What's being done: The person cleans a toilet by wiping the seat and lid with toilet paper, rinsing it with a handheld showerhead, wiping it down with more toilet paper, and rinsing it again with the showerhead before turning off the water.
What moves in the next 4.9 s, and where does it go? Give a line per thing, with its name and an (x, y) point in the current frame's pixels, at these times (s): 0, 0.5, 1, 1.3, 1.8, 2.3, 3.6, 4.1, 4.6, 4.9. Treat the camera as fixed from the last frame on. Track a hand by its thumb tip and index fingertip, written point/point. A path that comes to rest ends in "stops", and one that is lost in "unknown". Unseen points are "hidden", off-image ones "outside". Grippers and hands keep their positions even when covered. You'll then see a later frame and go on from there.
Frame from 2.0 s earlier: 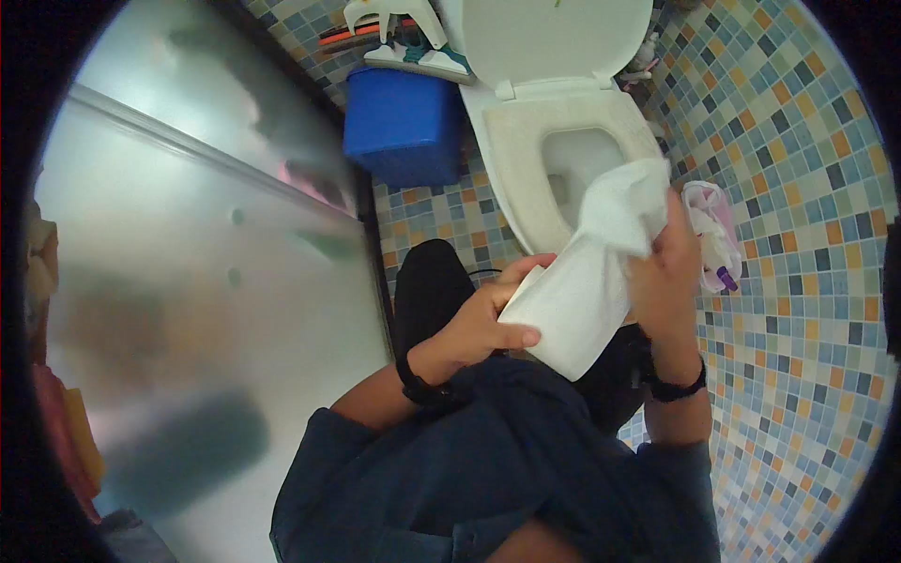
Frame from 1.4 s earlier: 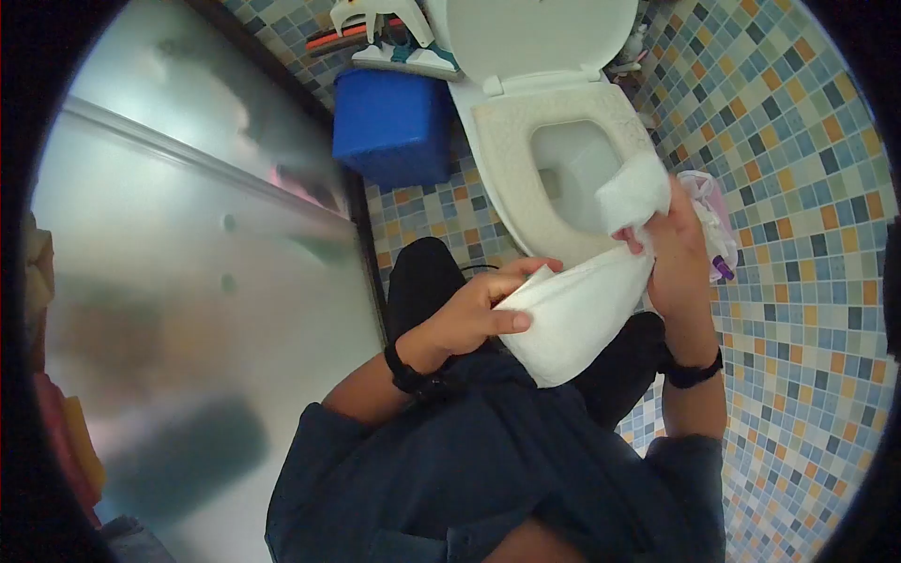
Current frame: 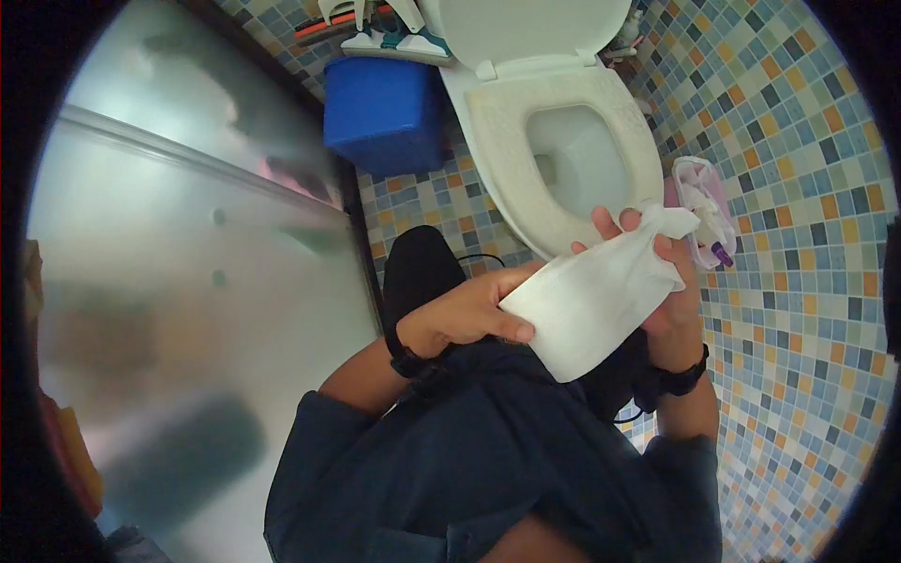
white toilet paper roll: (559, 324) (556, 338) (556, 331) (533, 251) (587, 181) hidden hidden hidden hidden hidden
crumpled wad of toilet paper: (659, 236) (619, 290) (606, 322) (674, 335) (666, 257) hidden (625, 69) (628, 136) (604, 120) (617, 192)
left hand: (536, 339)/(567, 291) (531, 334)/(562, 307) (530, 322)/(563, 299) (479, 247)/(519, 221) (543, 261)/(545, 186) (449, 258)/(434, 217) (509, 263)/(516, 209) (518, 223)/(516, 178) (521, 220)/(516, 186) (518, 219)/(514, 187)
right hand: (657, 235)/(621, 213) (588, 320)/(588, 261) (594, 336)/(602, 307) (648, 338)/(662, 313) (634, 242)/(648, 202) unknown

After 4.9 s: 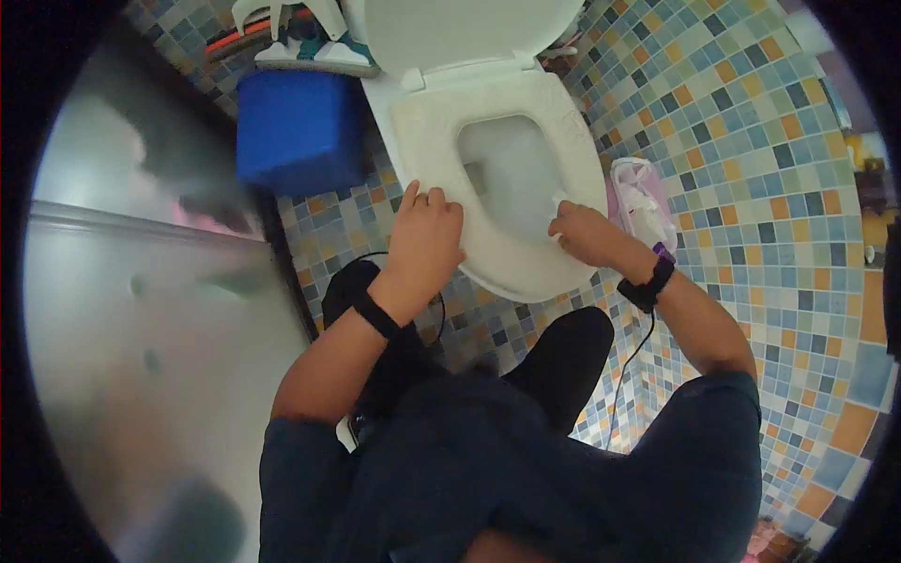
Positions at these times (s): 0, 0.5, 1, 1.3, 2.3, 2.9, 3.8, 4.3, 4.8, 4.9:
crumpled wad of toilet paper: (559, 208) (572, 248) (541, 247) (474, 194) (550, 68) (530, 54) (519, 56) (510, 56) (477, 76) (455, 82)
right hand: (566, 242)/(558, 236) (578, 260)/(571, 244) (546, 262)/(539, 246) (472, 211)/(468, 195) (545, 77)/(536, 67) (540, 61)/(536, 52) (526, 62)/(526, 51) (522, 61)/(518, 61) (485, 75)/(477, 73) (464, 83)/(457, 82)

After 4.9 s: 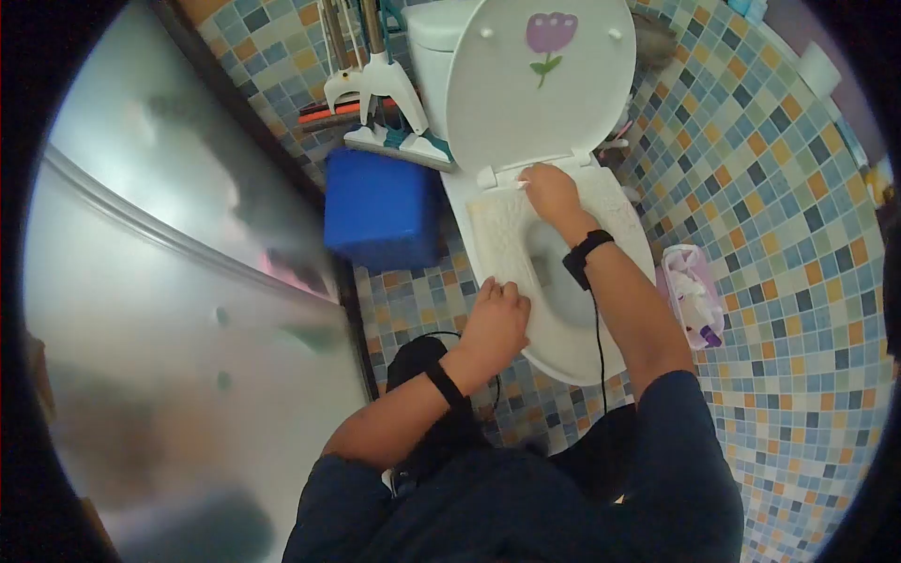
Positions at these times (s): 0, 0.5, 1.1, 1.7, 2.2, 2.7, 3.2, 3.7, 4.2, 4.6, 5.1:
crumpled wad of toilet paper: (522, 182) (533, 174) (485, 174) (526, 188) (533, 198) (594, 63) (584, 93) (599, 86) (606, 106) (542, 133) (487, 103)
right hand: (530, 183)/(524, 181) (535, 183)/(528, 180) (490, 181)/(485, 177) (525, 195)/(522, 186) (536, 207)/(531, 201) (596, 68)/(588, 60) (590, 97)/(592, 91) (600, 89)/(603, 83) (614, 109)/(614, 104) (550, 137)/(552, 130) (497, 111)/(494, 102)

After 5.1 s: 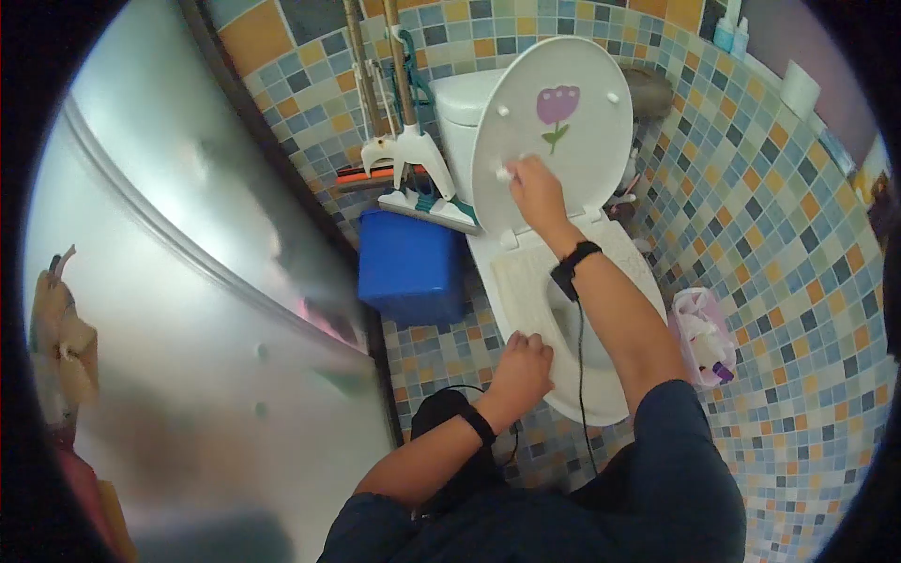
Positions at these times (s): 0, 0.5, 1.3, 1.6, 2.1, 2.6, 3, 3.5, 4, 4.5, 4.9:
crumpled wad of toilet paper: (507, 172) (526, 115) (582, 61) (527, 123) (489, 213) (502, 231) (557, 210) (521, 266) (599, 281) (749, 366) (799, 297)
left hand: (548, 382)/(542, 355) (547, 383)/(541, 354) (548, 384)/(543, 355) (548, 384)/(543, 354) (547, 386)/(541, 355) (546, 381)/(540, 353) (537, 381)/(538, 347) (490, 347)/(484, 321) (543, 295)/(539, 273) (746, 391)/(720, 345) (667, 199)/(616, 172)
right hand: (515, 179)/(513, 171) (534, 121)/(537, 109) (581, 66)/(583, 54) (538, 132)/(533, 122) (501, 213)/(498, 207) (512, 231)/(504, 226) (566, 216)/(566, 210) (543, 257)/(531, 247) (624, 280)/(614, 271) (737, 400)/(727, 381) (800, 316)/(799, 306)

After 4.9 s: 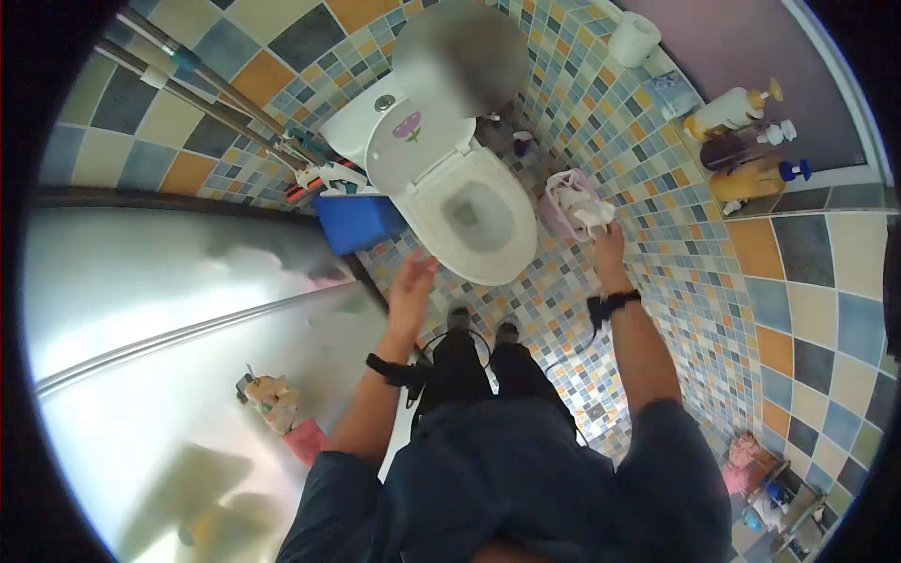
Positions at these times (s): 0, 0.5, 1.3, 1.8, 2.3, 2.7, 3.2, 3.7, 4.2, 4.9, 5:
chrome handheld showerhead: hidden hidden (666, 541) (669, 537) outside (671, 496) (674, 462) (539, 240) (505, 184) (533, 180) (526, 180)
left hand: (431, 271)/(422, 248) (417, 254)/(416, 234) (545, 338)/(545, 309) (578, 385)/(579, 360) (606, 417)/(607, 392) (580, 398)/(579, 376) (541, 347)/(539, 334) (515, 214)/(529, 213) (454, 199)/(451, 187) (496, 193)/(501, 173) (496, 199)/(505, 181)
right hand: (596, 230)/(601, 220) (618, 416)/(616, 417) (658, 546)/(659, 548) (667, 537)/(673, 541) (616, 557)/(621, 557) (655, 504)/(651, 507) (656, 468)/(656, 467) (526, 272)/(541, 273) (493, 210)/(509, 211) (521, 203)/(532, 203) (517, 202)/(528, 202)

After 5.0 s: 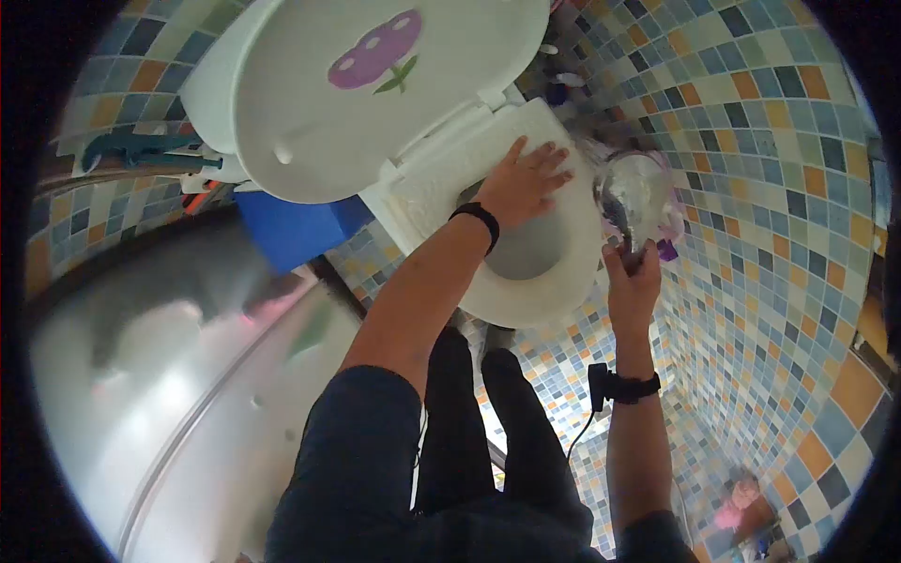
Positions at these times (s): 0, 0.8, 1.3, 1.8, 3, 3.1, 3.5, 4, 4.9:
chrome handheld showerhead: (632, 201) (565, 207) (563, 226) (559, 220) (581, 229) (582, 229) (517, 273) (523, 293) (607, 328)
left hand: (552, 207)/(572, 176) (472, 218)/(480, 183) (463, 196)/(477, 158) (436, 203)/(421, 173) (421, 212)/(415, 180) (429, 220)/(428, 187) (447, 236)/(438, 200) (463, 258)/(463, 224) (536, 339)/(547, 308)
right hand: (611, 246)/(627, 245) (557, 262)/(575, 257) (533, 288)/(555, 277) (529, 281)/(550, 279) (543, 283)/(564, 284) (543, 281)/(564, 283) (504, 326)/(525, 324) (508, 337)/(526, 333) (590, 363)/(602, 362)

